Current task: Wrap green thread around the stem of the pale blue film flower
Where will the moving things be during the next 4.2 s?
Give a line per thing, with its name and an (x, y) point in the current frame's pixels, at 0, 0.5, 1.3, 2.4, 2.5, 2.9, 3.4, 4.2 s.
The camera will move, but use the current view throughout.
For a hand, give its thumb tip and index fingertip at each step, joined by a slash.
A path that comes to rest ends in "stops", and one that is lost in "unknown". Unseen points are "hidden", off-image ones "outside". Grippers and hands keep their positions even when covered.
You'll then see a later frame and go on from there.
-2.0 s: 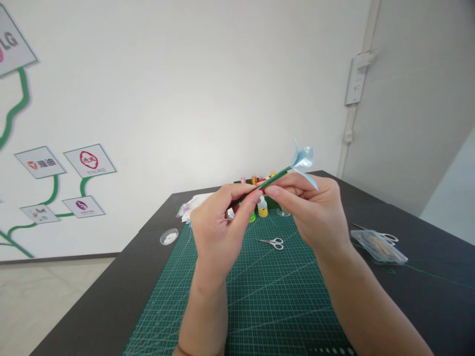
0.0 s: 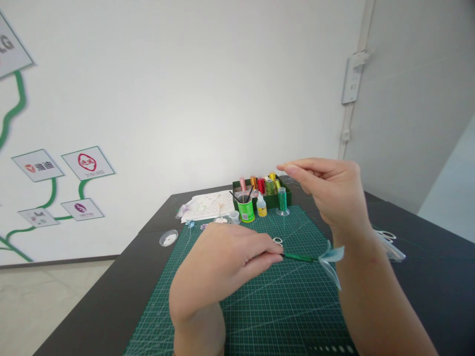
pale blue film flower with green stem: (306, 258) (253, 178) (253, 172) (276, 173) (277, 173) (270, 178) (267, 179) (258, 179)
left hand: (280, 256)/(280, 256) (229, 201)/(238, 187) (234, 193)/(241, 182) (257, 189)/(249, 185) (258, 190)/(251, 186) (250, 189)/(256, 191) (244, 189)/(261, 211) (246, 192)/(263, 192)
right hand: (281, 167)/(278, 168) (259, 202)/(262, 208) (270, 177)/(261, 171) (263, 185)/(264, 196) (264, 185)/(265, 196) (259, 192)/(264, 203) (258, 191)/(261, 203) (245, 192)/(254, 202)

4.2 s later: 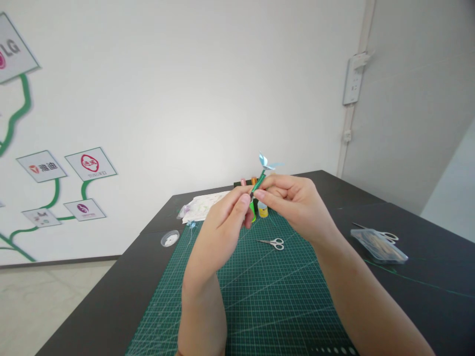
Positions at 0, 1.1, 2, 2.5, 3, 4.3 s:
pale blue film flower with green stem: (260, 180) (277, 219) (297, 258) (254, 201) (239, 179) (250, 178)
left hand: (249, 192)/(265, 193) (259, 221)/(257, 236) (262, 254)/(261, 273) (226, 215)/(233, 226) (220, 197)/(229, 196) (234, 194)/(241, 196)
right hand: (247, 193)/(256, 203) (289, 194)/(284, 202) (258, 190)/(255, 195) (251, 196)/(253, 208) (255, 195)/(258, 205) (251, 199)/(242, 194)

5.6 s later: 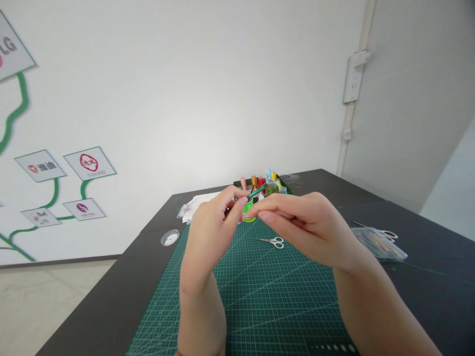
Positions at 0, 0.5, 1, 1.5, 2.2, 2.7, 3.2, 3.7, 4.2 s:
pale blue film flower with green stem: (260, 189) (279, 218) (299, 244) (304, 255) (272, 212) (253, 189) (252, 186) (260, 194) (261, 184)
left hand: (243, 199)/(250, 202) (259, 220)/(262, 229) (272, 240)/(273, 251) (274, 250)/(277, 263) (241, 223)/(252, 231) (229, 206)/(237, 217) (228, 203)/(240, 198) (233, 209)/(251, 203) (242, 199)/(255, 194)
right hand: (258, 215)/(251, 225) (285, 195)/(267, 200) (277, 181)/(263, 187) (267, 186)/(256, 194) (261, 187)/(253, 199) (258, 195)/(248, 203) (256, 199)/(248, 206) (258, 193)/(259, 208) (283, 165)/(278, 175)

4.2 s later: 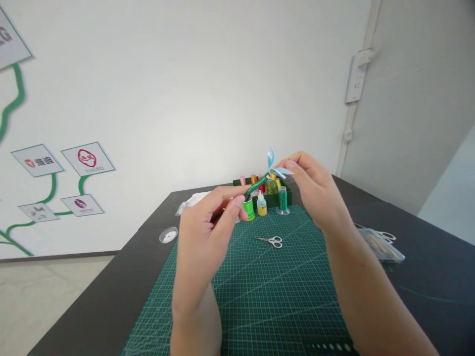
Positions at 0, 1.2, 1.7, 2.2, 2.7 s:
pale blue film flower with green stem: (261, 182) (266, 246) (265, 259) (280, 266) (285, 276)
left hand: (241, 197)/(254, 192) (258, 251)/(262, 245) (263, 260)/(261, 262) (266, 270)/(268, 276) (270, 276)/(273, 278)
right hand: (284, 163)/(278, 173) (264, 255)/(261, 263) (261, 259)/(260, 271) (269, 248)/(265, 254) (270, 251)/(271, 260)

